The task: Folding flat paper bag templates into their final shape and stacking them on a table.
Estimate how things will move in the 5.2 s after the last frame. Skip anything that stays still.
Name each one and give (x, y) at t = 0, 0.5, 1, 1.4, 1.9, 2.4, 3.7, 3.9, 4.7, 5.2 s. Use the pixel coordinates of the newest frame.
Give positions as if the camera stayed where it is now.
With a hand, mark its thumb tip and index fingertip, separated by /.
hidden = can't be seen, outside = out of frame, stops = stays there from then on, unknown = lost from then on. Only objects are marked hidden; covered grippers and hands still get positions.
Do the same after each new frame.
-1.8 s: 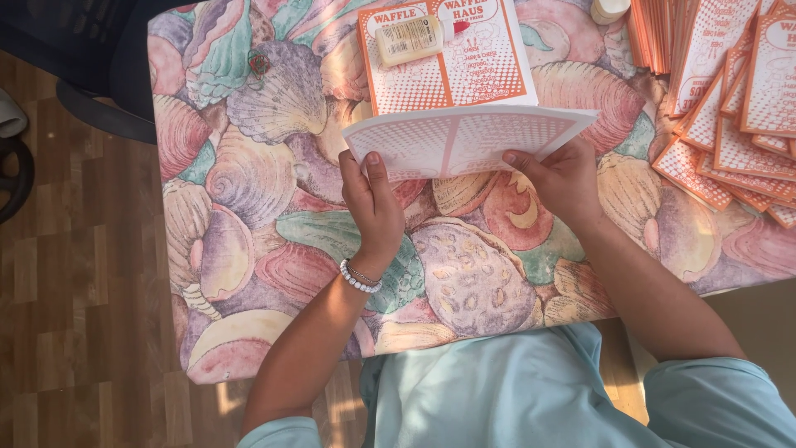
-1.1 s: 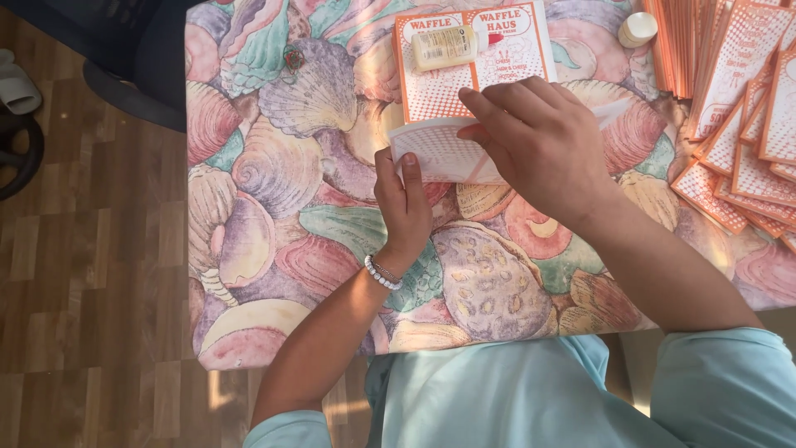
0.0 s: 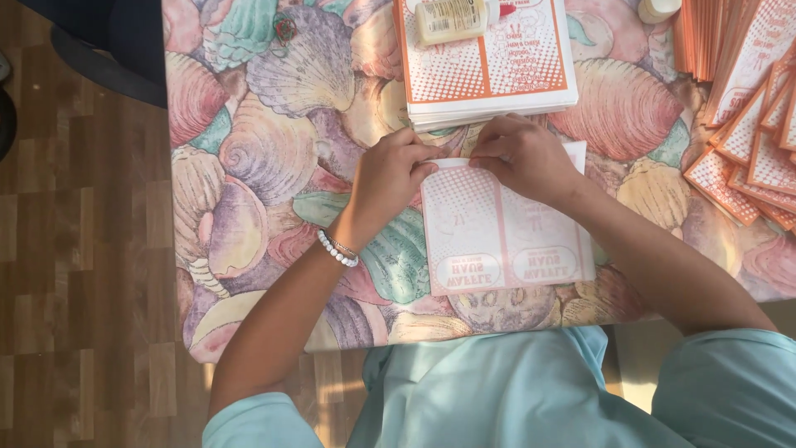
orange and white printed paper bag template: (505, 221) (506, 218) (519, 156) (500, 143) (500, 140) (501, 145) (511, 212) stops
left hand: (435, 166)/(439, 157) (438, 154)/(434, 131) (429, 163)/(435, 169) (409, 160)/(416, 164) (409, 161)/(418, 146) (414, 160)/(418, 151) (443, 160)/(451, 148) stops
right hand: (474, 160)/(471, 152) (478, 152)/(474, 148) (544, 152)/(628, 30) (566, 145)/(592, 95) (556, 151)/(585, 101) (516, 163)/(554, 109) (483, 147)/(480, 141) (481, 149)/(479, 142) (489, 144)/(489, 148) (504, 147)/(492, 150)

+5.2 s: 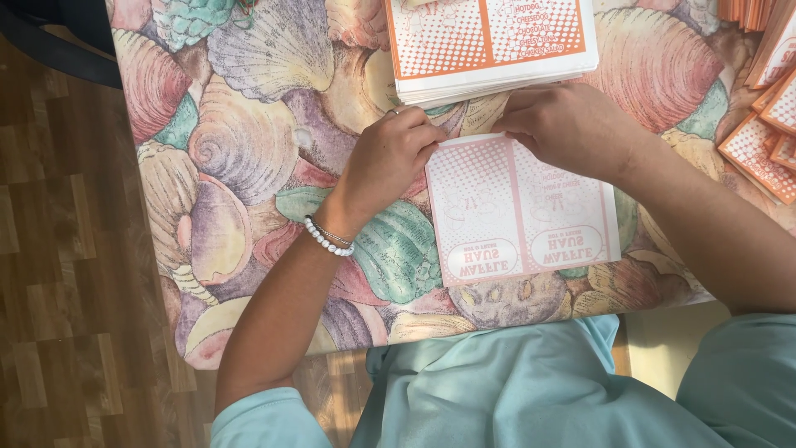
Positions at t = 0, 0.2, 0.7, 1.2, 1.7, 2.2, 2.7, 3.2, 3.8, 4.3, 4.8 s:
left hand: (439, 146)/(446, 135) (430, 148)/(439, 148) (443, 151)/(455, 152) (448, 151)/(453, 149) (452, 151)/(453, 149) (430, 151)/(431, 154) (455, 185)/(472, 147) (457, 183)/(477, 145) (467, 181)/(494, 143) (484, 172)/(496, 137) (487, 170)/(510, 137)
right hand: (509, 131)/(496, 134) (516, 135)/(508, 141) (508, 155)/(505, 153) (508, 155)/(499, 148) (509, 160)/(485, 148) (511, 157)/(483, 146) (514, 164)/(500, 151) (528, 154)/(523, 145) (534, 152)/(531, 151) (555, 148)/(548, 142) (558, 144)/(541, 142)

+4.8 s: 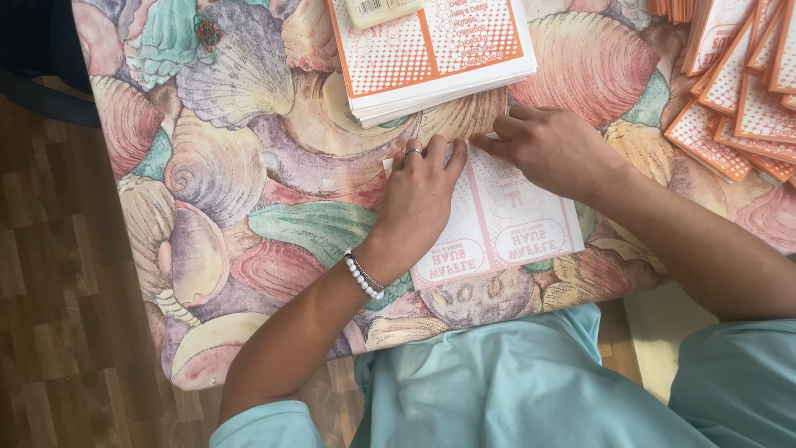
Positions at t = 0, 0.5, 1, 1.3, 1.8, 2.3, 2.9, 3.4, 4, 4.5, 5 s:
orange and white printed paper bag template: (479, 209) (478, 209) (479, 207) (480, 207) (480, 207) (481, 206) (477, 212) (475, 212) (476, 211) (504, 136) (509, 154)
left hand: (440, 174)/(458, 141) (451, 180)/(456, 156) (450, 177)/(470, 138) (458, 182)/(469, 143) (459, 175)/(484, 132) (459, 172)/(483, 135) (401, 195)/(420, 163) (401, 186)/(419, 158) (481, 178)/(475, 135) (444, 157)/(441, 149) (444, 161)/(450, 147)
right hand: (501, 144)/(487, 144) (523, 137)/(513, 136) (533, 140)/(529, 137) (535, 135)/(533, 137) (532, 138)/(522, 138) (561, 139)/(547, 128) (542, 139)/(535, 140) (511, 151)/(509, 150) (576, 102)/(560, 92) (654, 59)/(600, 66) (460, 183)/(473, 144)

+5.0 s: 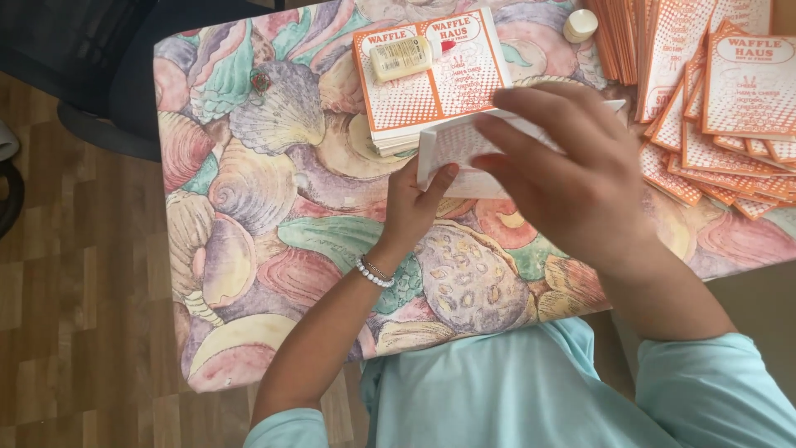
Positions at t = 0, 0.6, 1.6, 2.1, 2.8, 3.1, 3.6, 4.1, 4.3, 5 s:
orange and white printed paper bag template: (504, 152) (493, 207) (469, 237) stops
left hand: (454, 167)/(457, 163) (456, 227)/(442, 200) (413, 216)/(403, 186) (411, 216)/(398, 180) (413, 216)/(402, 185) (413, 216)/(402, 184) (413, 218)/(404, 183) (412, 219)/(400, 182) (412, 216)/(405, 186) (412, 220)/(402, 180)
right hand: (471, 154)/(480, 124) (428, 128)/(432, 131) (408, 178)/(404, 170) (413, 184)/(416, 183) (431, 190)/(437, 190) (430, 189)/(438, 192) (429, 189)/(425, 189) (429, 188)/(427, 189) stops

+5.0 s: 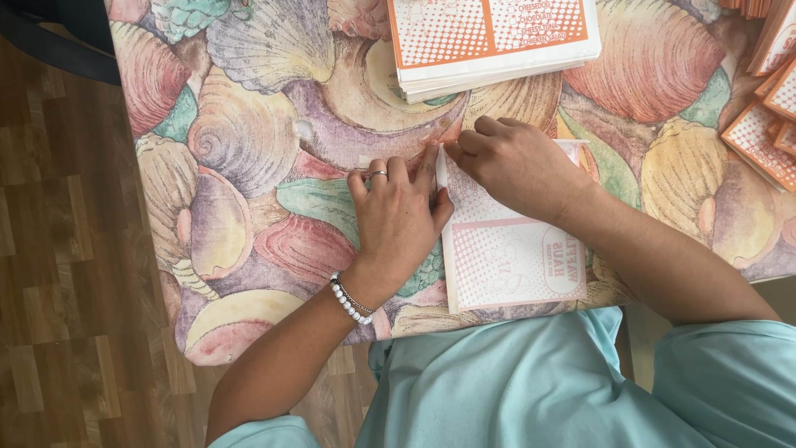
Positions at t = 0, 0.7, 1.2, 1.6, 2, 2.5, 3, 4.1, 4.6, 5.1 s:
left hand: (442, 193)/(433, 141) (446, 189)/(473, 132) (451, 184)/(468, 140) (451, 187)/(468, 139) (454, 187)/(484, 135) (454, 184)/(481, 141) (455, 184)/(480, 142) (465, 175)/(499, 134) (472, 176)/(497, 133) (451, 170)/(471, 149)
right hand: (465, 158)/(468, 160) (477, 156)/(477, 155) (571, 132)/(559, 134) (559, 148)/(546, 144) (562, 150)/(536, 141) (560, 147)/(552, 142) (558, 150)/(534, 143) (562, 150)/(536, 139) (604, 144)/(574, 132) (548, 152)/(540, 155)

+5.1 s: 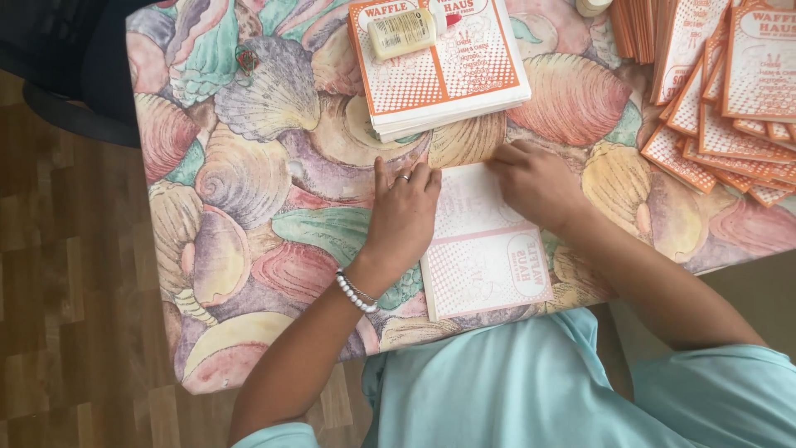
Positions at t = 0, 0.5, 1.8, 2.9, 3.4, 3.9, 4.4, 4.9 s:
orange and white printed paper bag template: (483, 235) (478, 237) (503, 156) (502, 149) (491, 185) (475, 172) (526, 151) (530, 160)
left hand: (421, 192)/(437, 175) (425, 187)/(440, 175) (438, 162)/(443, 153) (427, 159)/(432, 145) (407, 147)/(411, 138) (440, 134)/(442, 124) (496, 149)/(488, 102) (501, 146)/(498, 117)
right hand: (502, 174)/(497, 178) (463, 187)/(460, 189) (522, 147)/(536, 128) (529, 155)/(531, 132) (540, 166)/(537, 162) (537, 183)/(534, 93) (526, 137)/(551, 73) (528, 132)/(541, 118)

